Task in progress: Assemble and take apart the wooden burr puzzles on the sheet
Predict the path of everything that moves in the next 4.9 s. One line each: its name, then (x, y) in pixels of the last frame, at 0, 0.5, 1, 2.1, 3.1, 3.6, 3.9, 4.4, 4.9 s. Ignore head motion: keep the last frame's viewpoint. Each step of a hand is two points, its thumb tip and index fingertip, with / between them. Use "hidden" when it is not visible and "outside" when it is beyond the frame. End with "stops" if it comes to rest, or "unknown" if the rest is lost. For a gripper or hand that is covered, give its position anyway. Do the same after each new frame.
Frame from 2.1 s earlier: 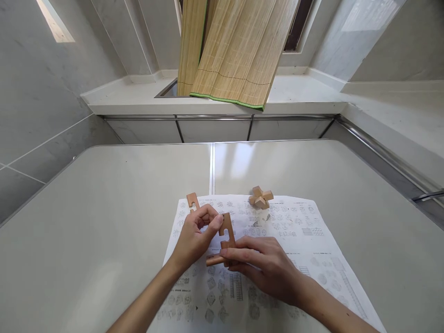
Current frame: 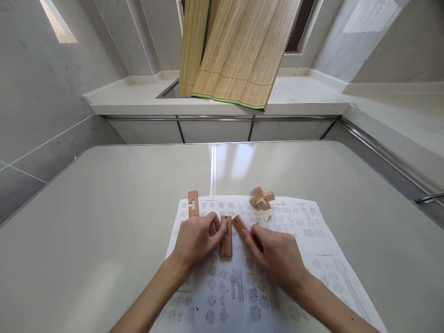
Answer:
flat reddish wooden slat with side notch: (194, 203) hidden hidden (216, 217) (184, 197) (185, 200) (177, 219) stops
flat reddish wooden slat with side notch: (226, 237) (226, 236) (227, 237) (223, 238) (193, 207) (193, 209) (188, 215) stops
flat reddish wooden slat with central slot: (244, 232) (244, 236) (243, 237) (233, 238) (200, 207) stops
light wooden notched burr block: (262, 199) (262, 199) (262, 199) (262, 199) (262, 199) (262, 199) (262, 199) (259, 199) (244, 254)
light wooden notched burr block: (262, 199) (262, 199) (262, 199) (262, 199) (262, 199) (262, 199) (262, 199) (259, 199) (244, 254)
light wooden notched burr block with dark mark: (262, 199) (262, 199) (262, 199) (262, 199) (262, 199) (262, 199) (262, 199) (259, 199) (244, 254)
left hand: (225, 223)/(215, 236) (211, 209)/(202, 192) (232, 240)/(233, 207) (241, 267)/(245, 220) (213, 213)/(201, 193) (215, 218)/(203, 198) (224, 280)/(224, 248) outside/(213, 308) outside/(208, 315)
right hand: (245, 231)/(258, 250) (246, 234)/(261, 256) (247, 232)/(258, 250) (245, 236)/(248, 247) (246, 236)/(244, 242) (245, 237)/(244, 242) (246, 243)/(248, 249) (261, 204)/(260, 207) (248, 290)/(248, 300)

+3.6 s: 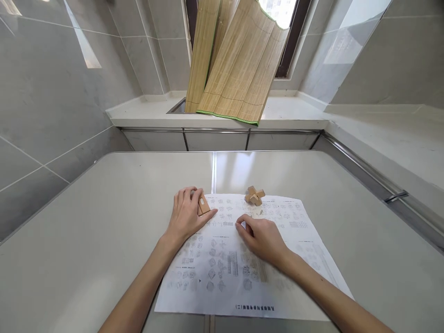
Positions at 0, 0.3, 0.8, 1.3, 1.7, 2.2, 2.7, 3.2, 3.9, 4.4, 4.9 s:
flat reddish wooden slat with side notch: (191, 195) (185, 211) stops
light wooden notched burr block: (255, 196) (255, 196) (253, 197) (239, 238) (244, 265) (241, 278) (238, 287) (236, 299) (238, 327) (235, 322) (232, 323)
light wooden notched burr block: (255, 196) (255, 196) (253, 196) (239, 236) (244, 260) (240, 270) (236, 276) (234, 284) (236, 301) (233, 292) (231, 292)
light wooden notched burr block with dark mark: (255, 196) (255, 196) (253, 196) (239, 236) (244, 260) (241, 271) (238, 276) (235, 284) (237, 297) (236, 289) (233, 288)
left hand: (216, 210)/(206, 193) (222, 256)/(223, 231) (211, 301)/(213, 273) (209, 305)/(209, 277) (210, 304)/(210, 275) (212, 302)/(211, 275) (219, 320)/(214, 279) outside/(241, 281) outside/(247, 307) outside/(244, 300) outside/(235, 292)
right hand: (240, 224)/(240, 230) (240, 227)/(243, 234) (254, 199)/(253, 200) (240, 255)/(241, 267) (247, 301)/(248, 303) (247, 319)/(242, 311) (247, 321)/(246, 323) (246, 325)/(248, 331) outside outside/(244, 313) outside/(242, 314)

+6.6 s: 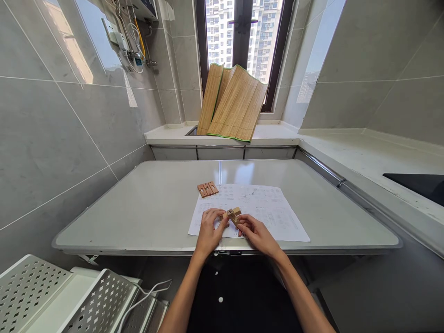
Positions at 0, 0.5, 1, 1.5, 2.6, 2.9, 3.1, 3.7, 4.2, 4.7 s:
light wooden notched burr block: (224, 221) (224, 221) (224, 221) (228, 219) (196, 198) (197, 196) (198, 195) (197, 199) stops
light wooden notched burr block: (230, 214) (214, 213) (220, 217) (223, 219) (192, 199) (194, 197) (195, 196) (193, 202) stops
light wooden notched burr block with dark mark: (236, 216) (235, 214) (233, 216) (234, 216) (199, 196) stops
left hand: (228, 217)/(229, 216) (214, 216)/(211, 218) (221, 223)/(217, 225) (229, 231)/(224, 212) (204, 201)/(197, 192) (205, 199)/(197, 191) (206, 200)/(198, 189) (202, 212)/(192, 202) (199, 223)/(192, 224) (198, 221)/(191, 224)

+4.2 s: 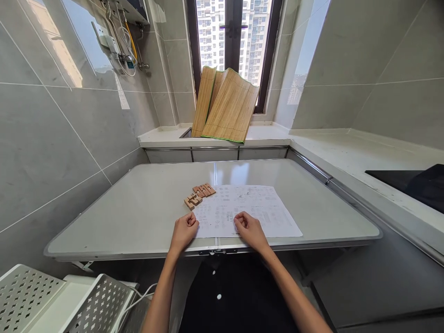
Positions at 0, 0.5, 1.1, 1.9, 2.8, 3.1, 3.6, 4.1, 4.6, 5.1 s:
left hand: (195, 224)/(189, 226) (194, 223)/(188, 225) (195, 223)/(188, 225) (194, 223)/(188, 225) (195, 224)/(188, 226) (194, 224)/(188, 226) (194, 224)/(188, 226) (194, 224)/(188, 226) (202, 203)/(202, 202) (213, 192)/(209, 188)

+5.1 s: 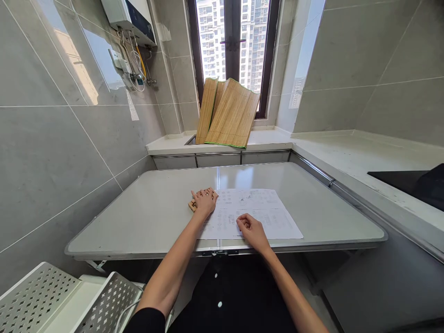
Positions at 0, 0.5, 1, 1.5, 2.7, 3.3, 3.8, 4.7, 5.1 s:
flat reddish wooden slat with side notch: (203, 193) (213, 196) (223, 216) (223, 220) (224, 216) stops
flat reddish wooden slat with side notch: (208, 192) (219, 196) (230, 217) (229, 224) (228, 226) (226, 224) (224, 222) (224, 223) (226, 226)
flat reddish wooden slat with central slot: (214, 193) (225, 196) (236, 218) (236, 224) (239, 221) (239, 221) (236, 219) (235, 221) (233, 224)
left hand: (216, 196)/(213, 192) (227, 204)/(228, 195) (236, 231)/(240, 217) (223, 224)/(222, 217) (229, 229)/(226, 225) (223, 223)/(225, 225) (213, 218)/(222, 223) stops
right hand: (237, 220)/(238, 225) (237, 220)/(238, 224) (239, 218)/(239, 222) (238, 221)/(238, 215) (236, 225)/(243, 209) (237, 224)/(243, 210) (237, 230)/(242, 213) (235, 236)/(238, 211) (233, 240)/(235, 211)

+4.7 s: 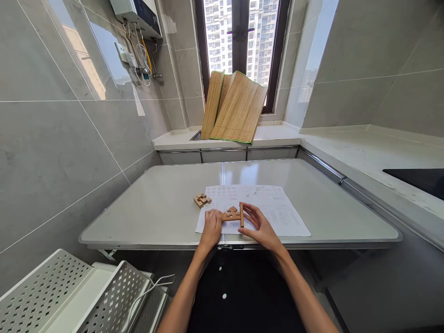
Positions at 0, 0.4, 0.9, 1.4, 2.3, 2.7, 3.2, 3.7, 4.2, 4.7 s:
flat reddish wooden slat with side notch: (232, 210) (232, 210) (232, 210) (232, 210) (232, 210) (232, 210) (231, 211) (226, 206) (224, 214) (226, 220)
flat reddish wooden slat with side notch: (230, 217) (231, 220) (233, 222) (236, 224) (231, 220) (223, 217) (222, 214) (223, 217) (230, 218) (231, 220)
flat reddish wooden slat with central slot: (241, 216) (239, 218) (237, 220) (234, 221) (229, 219) (214, 210) (219, 212) (223, 220) (222, 220) (223, 223)
left hand: (217, 212)/(224, 218) (221, 213)/(226, 220) (222, 214)/(229, 217) (229, 218)/(235, 220) (223, 213)/(229, 216) (206, 208)/(213, 213) (213, 208)/(217, 214) (221, 212)/(224, 216) stops
right hand: (240, 230)/(243, 205) (238, 234)/(240, 205) (237, 235)/(238, 207) (233, 237)/(234, 210) (234, 234)/(236, 209) (236, 220)/(238, 210) (231, 215)/(239, 203) (226, 216)/(231, 196) (225, 226)/(227, 205) (228, 229)/(231, 213)

